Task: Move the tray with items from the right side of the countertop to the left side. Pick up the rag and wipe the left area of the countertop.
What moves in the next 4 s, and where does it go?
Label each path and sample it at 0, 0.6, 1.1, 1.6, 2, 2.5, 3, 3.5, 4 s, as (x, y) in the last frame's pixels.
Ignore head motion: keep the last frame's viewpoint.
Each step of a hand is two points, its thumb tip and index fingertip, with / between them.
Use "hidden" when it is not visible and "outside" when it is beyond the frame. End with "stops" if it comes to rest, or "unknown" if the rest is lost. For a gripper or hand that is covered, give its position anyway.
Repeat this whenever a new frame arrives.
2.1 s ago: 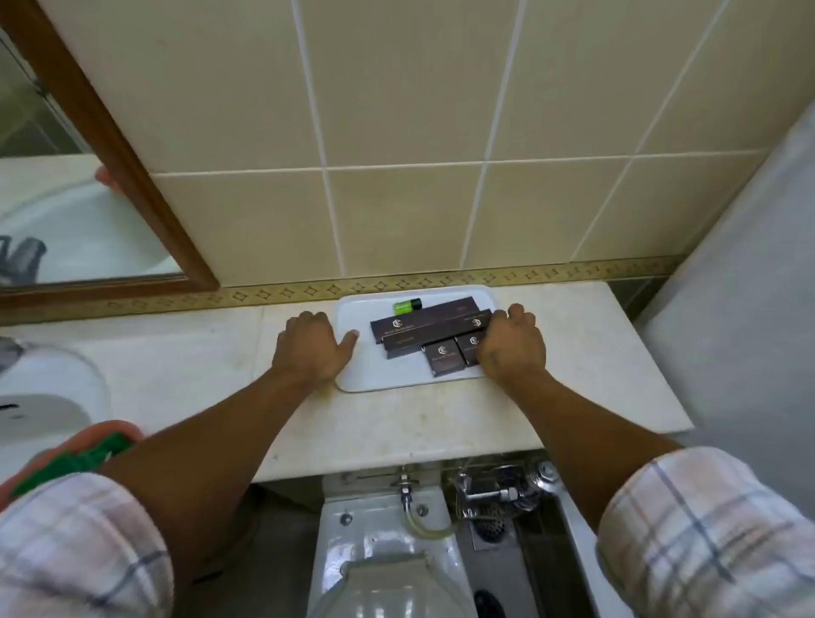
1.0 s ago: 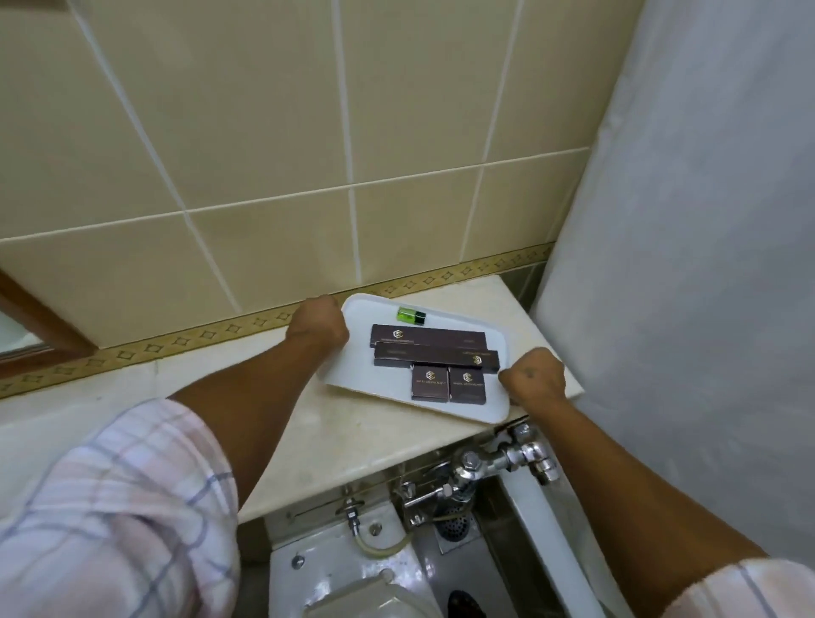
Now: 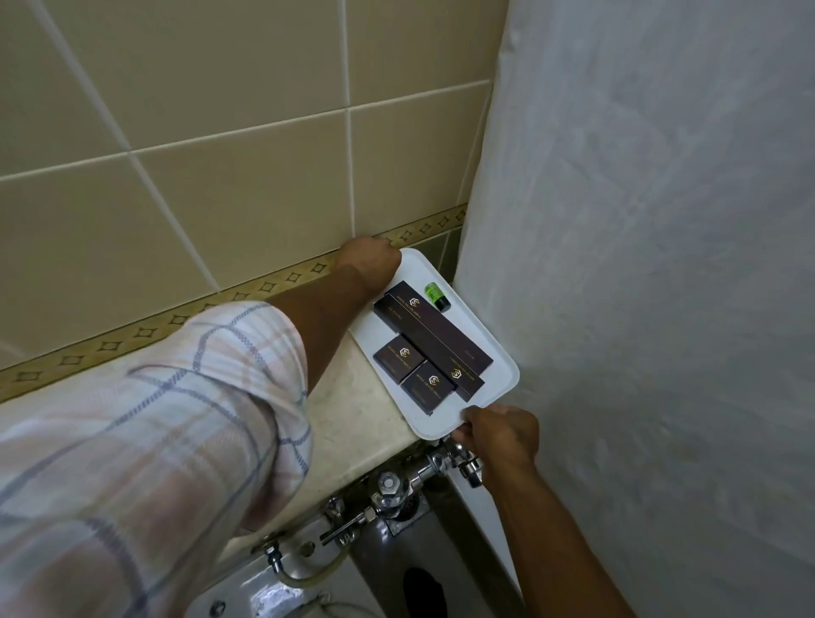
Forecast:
green rag: outside outside outside outside outside outside outside outside (284, 360)
left hand: (374, 259)/(376, 263) (223, 346)/(198, 293) outside outside outside outside outside outside outside
right hand: (463, 416)/(472, 416) (315, 323)/(363, 275) outside outside outside outside outside outside (242, 353)/(247, 321)

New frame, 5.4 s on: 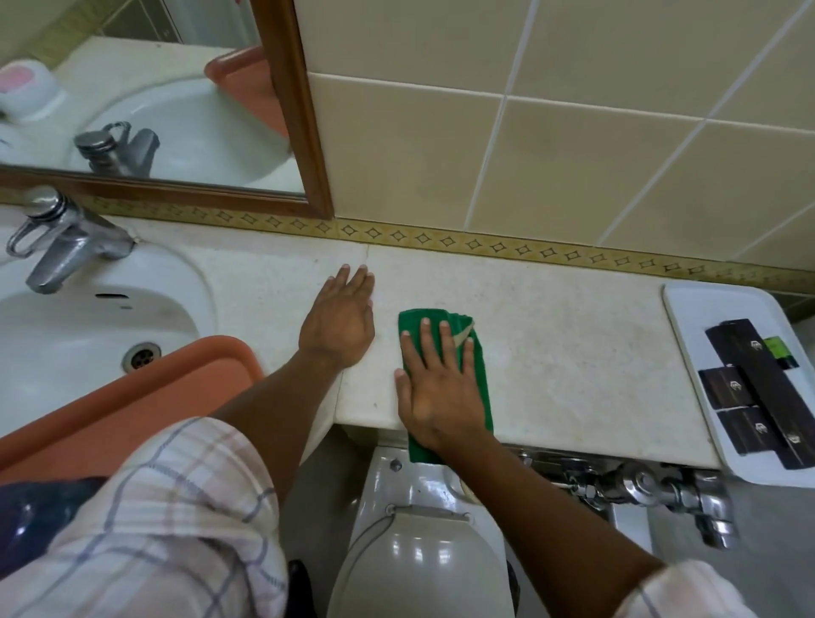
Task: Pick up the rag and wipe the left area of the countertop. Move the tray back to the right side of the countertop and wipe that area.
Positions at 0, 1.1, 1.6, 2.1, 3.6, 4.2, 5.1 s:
white tray with toiletries: (751, 382) (751, 382) (751, 382) (751, 382) (788, 384) (569, 320) (551, 320)
green rag: (443, 380) (557, 362) (543, 368) (407, 372) (432, 418) (432, 418) (413, 376)
left hand: (369, 298)/(367, 271) (372, 300)/(368, 274) (370, 298)/(369, 273) (367, 300)/(368, 271) (632, 309)/(626, 303) (458, 351)/(449, 344) (406, 327)/(401, 301)
right hand: (400, 369)/(410, 327) (532, 347)/(535, 312) (504, 349)/(518, 311) (362, 365)/(377, 323) outside (656, 322)/(648, 324) (403, 419)/(446, 414)

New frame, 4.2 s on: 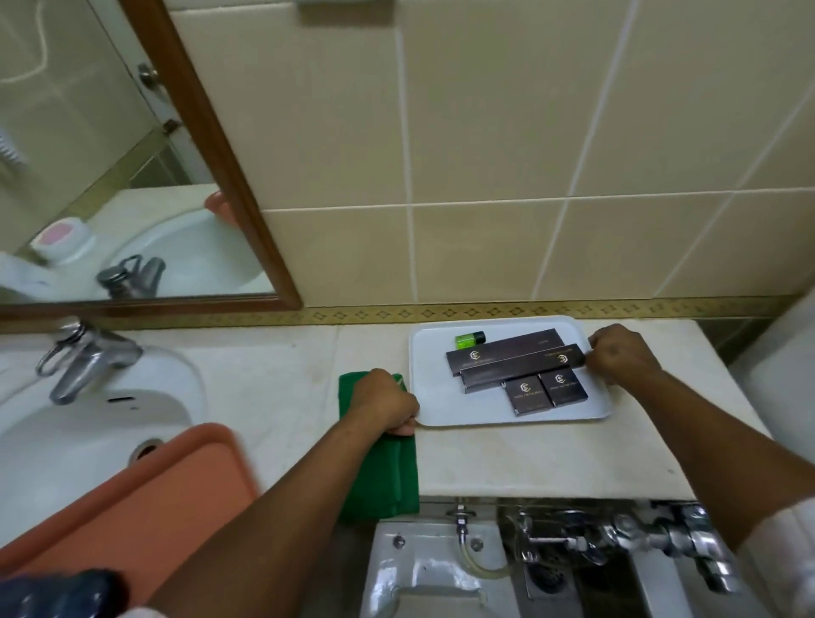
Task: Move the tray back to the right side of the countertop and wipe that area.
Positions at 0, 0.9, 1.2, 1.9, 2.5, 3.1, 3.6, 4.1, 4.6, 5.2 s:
green rag: (379, 456) (373, 441) (365, 450) (678, 470) (649, 419) (651, 369) (684, 367) (669, 436) (649, 364) (695, 436)
left hand: (413, 412)/(406, 406) (369, 396)/(365, 373) (350, 404)/(340, 403) (695, 547)/(669, 525) (581, 479)/(600, 453) (570, 475)/(596, 447) (569, 475)/(594, 446) (573, 477)/(598, 447) (569, 472)/(595, 444) (675, 388)/(683, 354)
right hand: (596, 361)/(590, 364) (362, 483)/(408, 474) (369, 492)/(386, 495) (688, 418)/(679, 406) (624, 402)/(641, 380) (610, 346)/(627, 323) (667, 359)/(668, 332) (639, 429)/(645, 398) (622, 346)/(629, 323) (721, 445)/(773, 453)

